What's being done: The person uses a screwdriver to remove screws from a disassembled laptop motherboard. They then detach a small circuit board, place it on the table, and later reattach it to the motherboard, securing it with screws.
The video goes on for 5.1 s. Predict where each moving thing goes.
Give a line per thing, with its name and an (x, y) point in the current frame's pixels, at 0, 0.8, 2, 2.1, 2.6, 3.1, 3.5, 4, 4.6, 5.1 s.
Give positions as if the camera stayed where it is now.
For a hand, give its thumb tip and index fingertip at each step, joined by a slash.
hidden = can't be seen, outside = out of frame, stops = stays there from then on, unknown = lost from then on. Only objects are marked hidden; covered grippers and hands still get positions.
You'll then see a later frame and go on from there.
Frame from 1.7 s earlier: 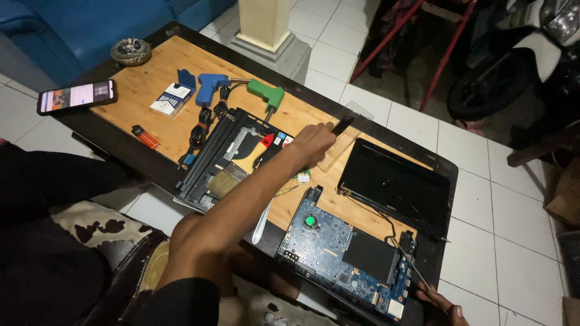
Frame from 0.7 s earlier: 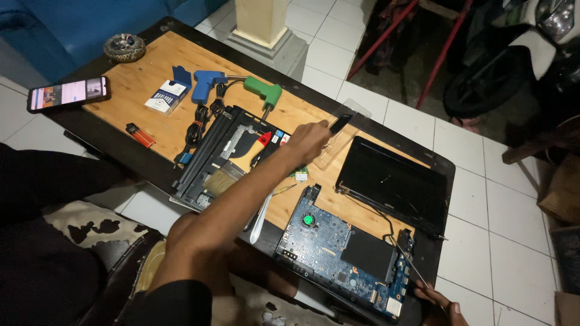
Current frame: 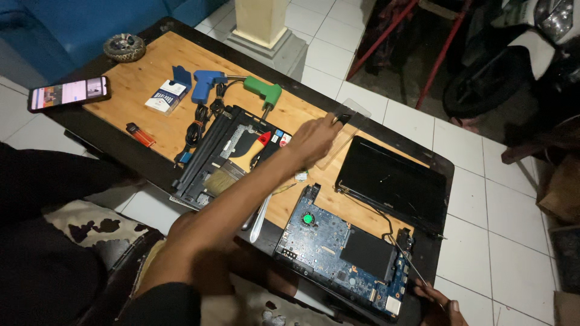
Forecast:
long black-handled screwdriver: (434, 295) (430, 290) (444, 311) (436, 305) (423, 298) (424, 298) (433, 302) (446, 296) (463, 307) outside
left hand: (322, 134)/(336, 129) (360, 259)/(366, 259) (355, 250)/(356, 244) (357, 250)/(359, 245) (354, 253)/(360, 253) (355, 254)/(360, 252) (356, 260)/(362, 260) (361, 262)/(366, 262) (362, 266)/(367, 239) (367, 276)/(380, 271)
right hand: (454, 296)/(424, 283) (467, 287)/(431, 293) (448, 288)/(417, 291) (451, 287)/(421, 290) (452, 280)/(419, 290) (450, 279)/(420, 292) (457, 281)/(422, 295) (416, 283)/(414, 278) (417, 282)/(409, 282) (453, 299)/(443, 297)

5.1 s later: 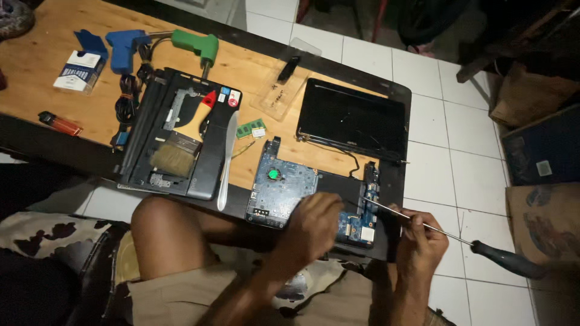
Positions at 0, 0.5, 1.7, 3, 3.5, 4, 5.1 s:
long black-handled screwdriver: (453, 237) (485, 250) (412, 205) (235, 143) stops
left hand: (335, 214)/(346, 208) (357, 235)/(361, 206) (306, 213)/(316, 214) (234, 234)/(238, 228) (230, 231)/(236, 227) (317, 243)/(322, 243) (324, 215)/(335, 209)
right hand: (415, 216)/(407, 216) (434, 221)/(425, 227) (373, 199)/(369, 206) (223, 156)/(229, 176) (240, 159)/(243, 164) (375, 222)/(385, 219) (359, 237)/(378, 231)

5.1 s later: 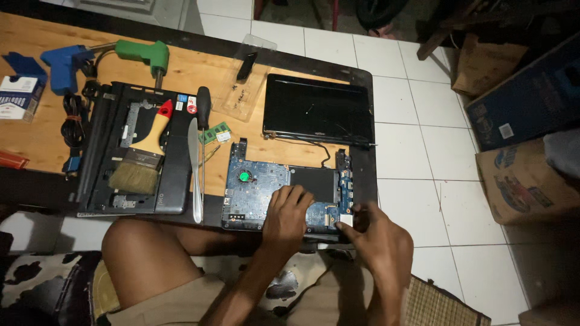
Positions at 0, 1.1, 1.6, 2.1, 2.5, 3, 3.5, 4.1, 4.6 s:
small blue L-shaped circuit board: (345, 202) (345, 202) (345, 202) (345, 202) (345, 202) (345, 202) (345, 202) (344, 196) (365, 197)
left hand: (302, 207)/(313, 200) (306, 203)/(312, 201) (307, 202)/(312, 201) (306, 204)/(313, 200) (310, 202)/(313, 199) (312, 202)/(313, 200) (313, 200)/(312, 198) stops
right hand: (338, 223)/(356, 215) (337, 223)/(351, 221) (341, 222)/(353, 225) (341, 222)/(354, 238) (341, 223)/(354, 235) (346, 221)/(352, 234) (344, 218)/(350, 225) (338, 216)/(351, 217) (359, 222)/(363, 210)

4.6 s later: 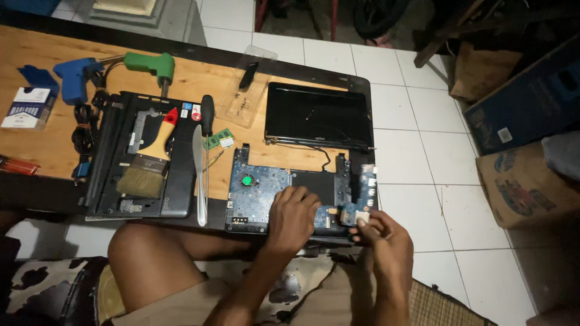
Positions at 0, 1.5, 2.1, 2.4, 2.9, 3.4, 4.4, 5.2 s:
small blue L-shaped circuit board: (364, 199) (348, 201) stops
right hand: (359, 224)/(362, 212) (346, 220)/(349, 218) (348, 219)/(348, 217) (348, 219)/(349, 216) (347, 220)/(351, 215) (347, 222)/(349, 218) stops

